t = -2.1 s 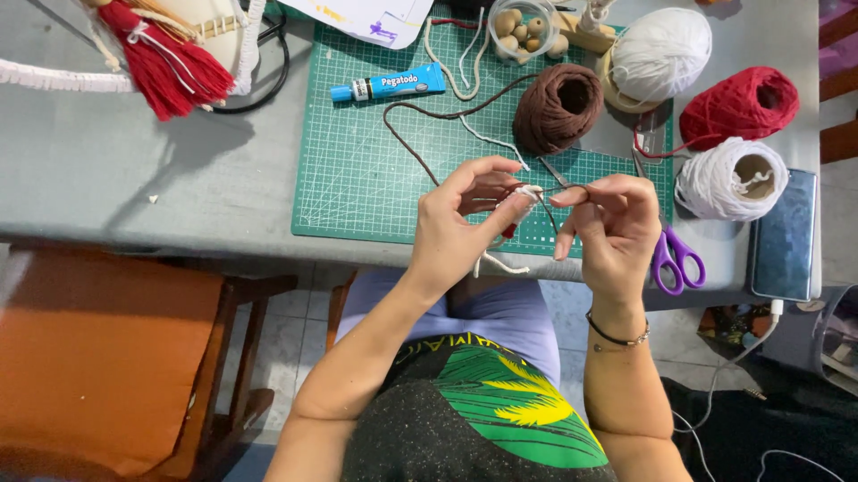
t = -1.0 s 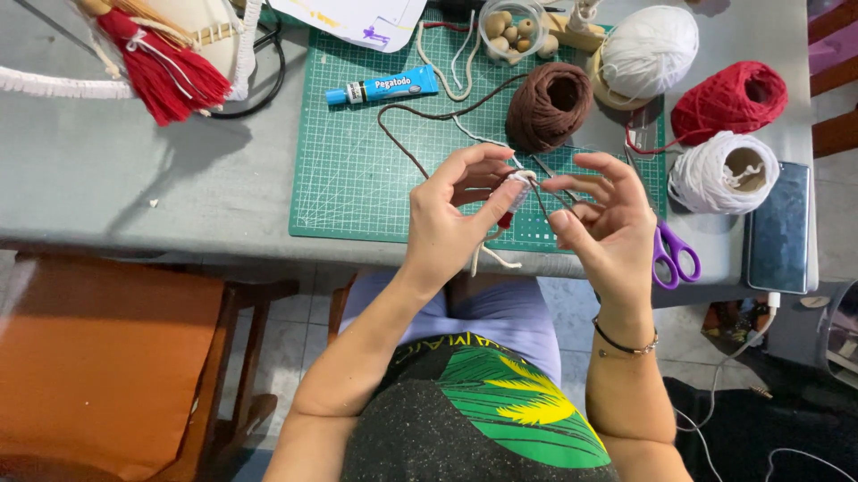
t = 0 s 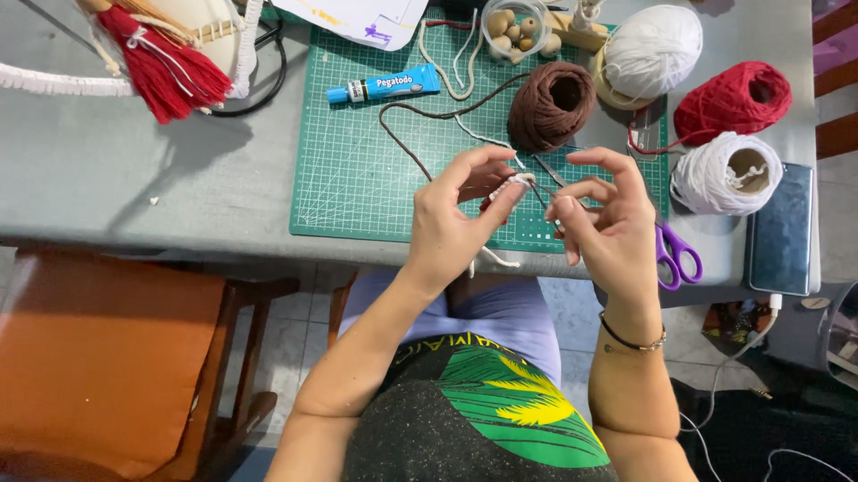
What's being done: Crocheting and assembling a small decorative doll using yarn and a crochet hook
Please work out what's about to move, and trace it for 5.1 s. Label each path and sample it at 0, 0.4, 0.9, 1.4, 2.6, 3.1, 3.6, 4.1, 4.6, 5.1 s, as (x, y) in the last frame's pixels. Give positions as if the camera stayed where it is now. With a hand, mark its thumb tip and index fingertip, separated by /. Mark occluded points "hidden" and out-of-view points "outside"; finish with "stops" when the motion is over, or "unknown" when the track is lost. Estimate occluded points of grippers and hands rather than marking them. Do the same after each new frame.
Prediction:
small white and red yarn doll: (513, 191) (515, 206) (510, 219) (515, 230) (514, 228) (520, 223) (519, 215) (514, 208) (508, 199) (502, 194)
thin brown yarn strand: (542, 199) (539, 185) (548, 188) (512, 195) (545, 203) (550, 200) (547, 200) (540, 217) (547, 229) (557, 212)
left hand: (521, 185)/(513, 155) (524, 193)/(516, 161) (514, 198)/(513, 168) (507, 158)/(520, 156) (490, 171)/(501, 122) (518, 229)/(518, 196) (523, 221)/(523, 206) (517, 205)/(520, 195) (514, 188)/(511, 181) (508, 185)/(506, 178)
right hand: (560, 199)/(577, 155) (537, 191)/(562, 162) (529, 208)/(571, 178) (534, 222)/(581, 200) (532, 220)/(576, 200) (536, 216)/(583, 197) (535, 213)/(580, 197) (574, 218)/(597, 202) (623, 245)/(641, 221) (633, 246)/(634, 236)

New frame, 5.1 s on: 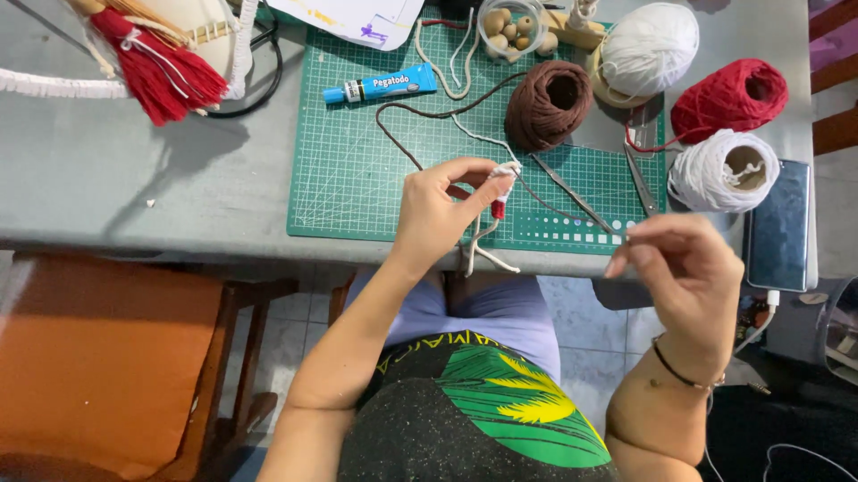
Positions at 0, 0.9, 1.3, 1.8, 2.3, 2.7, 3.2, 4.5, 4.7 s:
small white and red yarn doll: (501, 191) (519, 219) (515, 214) (514, 219) (520, 227) (510, 217) (494, 202) (404, 191) (404, 191)
thin brown yarn strand: (556, 209) hidden hidden hidden (514, 182) (505, 166) (605, 210) (475, 197) (475, 197)
left hand: (508, 182)/(505, 175) (531, 208)/(531, 201) (520, 190)/(521, 196) (513, 210)/(517, 199) (500, 160)/(498, 162) (477, 107)/(494, 131) (508, 165)/(500, 102) (440, 185)/(478, 139) (413, 163)/(420, 144)
right hand: (633, 242)/(635, 233) (527, 196)/(532, 193) (521, 211)/(531, 196) (523, 212)/(527, 206) (525, 219)/(533, 213) (515, 209)/(520, 198) (503, 186)/(502, 178) (527, 176)/(527, 159) (511, 191)/(523, 187)

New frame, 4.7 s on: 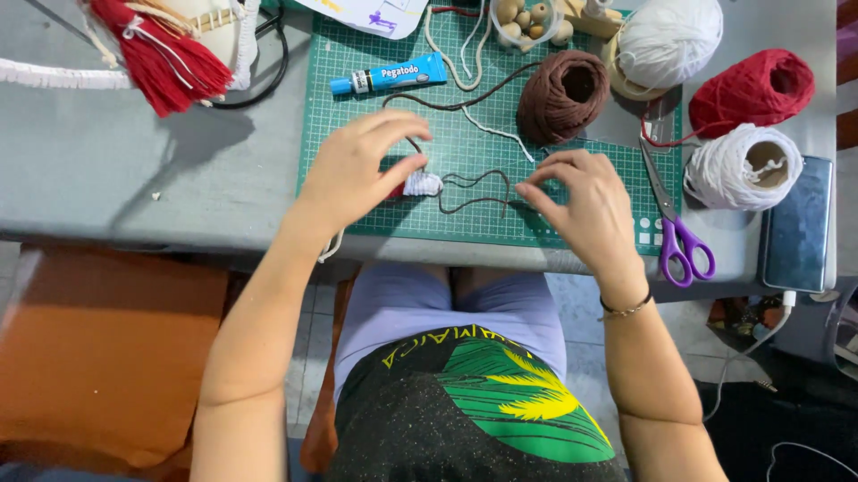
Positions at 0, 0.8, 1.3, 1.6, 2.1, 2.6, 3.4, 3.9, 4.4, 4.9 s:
small white and red yarn doll: (414, 185) (434, 190) (433, 191) (434, 188) (434, 188) (405, 186) stops
thin brown yarn strand: (483, 193) (489, 189) (506, 193) (507, 191) (508, 191) (470, 190) (530, 212) (526, 201) (523, 202) (514, 183)
round wooden bead: (562, 33) (562, 33) (562, 33) (562, 33) (562, 33) (562, 33) (562, 33) (562, 33) (561, 32) (623, 128)
left hand: (422, 159)/(430, 139) (434, 186)/(434, 180) (432, 188)/(434, 183) (433, 186)/(436, 180) (432, 183)/(436, 178) (571, 233)/(580, 185) (526, 218)/(524, 217) (515, 204)/(515, 208) (512, 207)/(509, 210) (504, 188)/(507, 199)
right hand: (522, 188)/(533, 184) (550, 183)/(543, 176) (582, 190)/(581, 174) (584, 193)/(581, 177) (583, 190)/(582, 183) (578, 206)/(576, 198) (550, 211)/(539, 210) (608, 58)/(609, 44) (547, 41)/(578, 8) (607, 148)/(640, 116)

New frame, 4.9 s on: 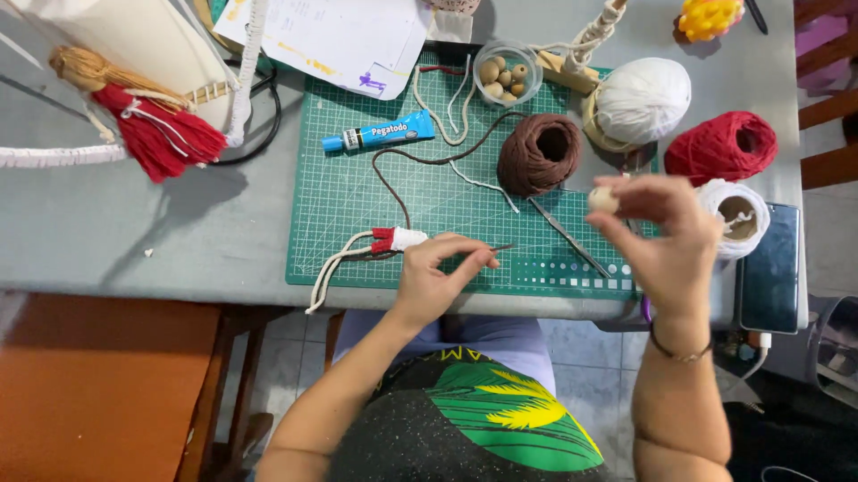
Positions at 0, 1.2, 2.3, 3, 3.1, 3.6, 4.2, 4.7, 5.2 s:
thin brown yarn strand: (500, 249) (519, 266) (504, 250) (504, 252) (504, 251) (508, 253) (504, 259) stops
round wooden bead: (603, 201) (546, 247) (498, 240) (487, 232) (485, 230) (492, 235) (495, 236) (485, 231) (483, 241)
left hand: (491, 252)/(494, 261) (509, 269)/(505, 268) (493, 254)/(499, 251) (500, 256)/(502, 249) (500, 253)/(499, 247) (505, 260)/(508, 251) (512, 263)/(512, 251) (493, 257)/(493, 256) (492, 247)/(491, 227)
right hand: (589, 216)/(619, 189) (535, 261)/(558, 241) (488, 257)/(497, 233) (515, 246)/(506, 254) (515, 244)/(507, 250) (511, 248)/(514, 248) (524, 254)/(527, 255) (511, 248)/(517, 244) (505, 252)/(534, 250)

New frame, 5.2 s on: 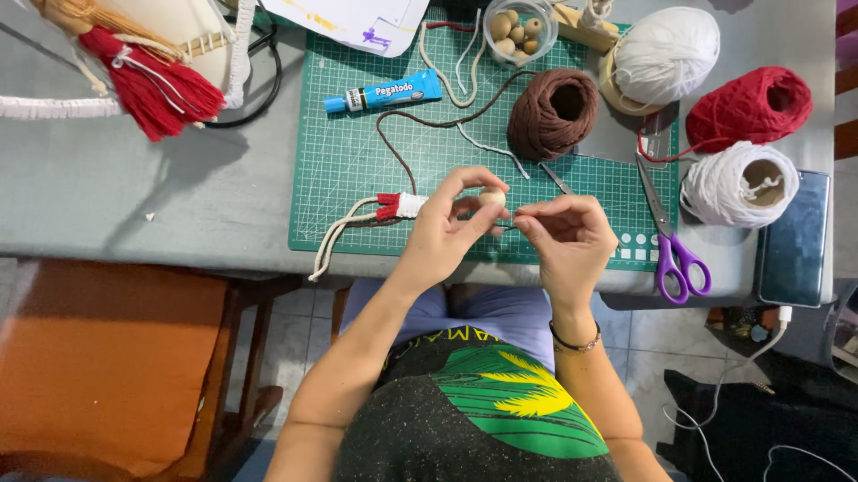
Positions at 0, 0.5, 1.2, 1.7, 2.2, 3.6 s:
thin brown yarn strand: (507, 224) (510, 230) (513, 217) (522, 215) (521, 212) (514, 224)
metal crochet hook: (559, 182) (559, 182) (576, 198) (624, 242) (592, 241) (580, 260)
left hand: (501, 205)/(501, 185) (507, 214)/(515, 208) (501, 195)/(505, 193) (516, 204)/(521, 198) (512, 199)/(518, 193) (512, 211)/(514, 214)
right hand: (515, 213)/(545, 212) (512, 218)/(545, 213) (576, 199)/(589, 204) (629, 244)/(647, 242) (595, 245)/(617, 247) (562, 252)/(599, 267)

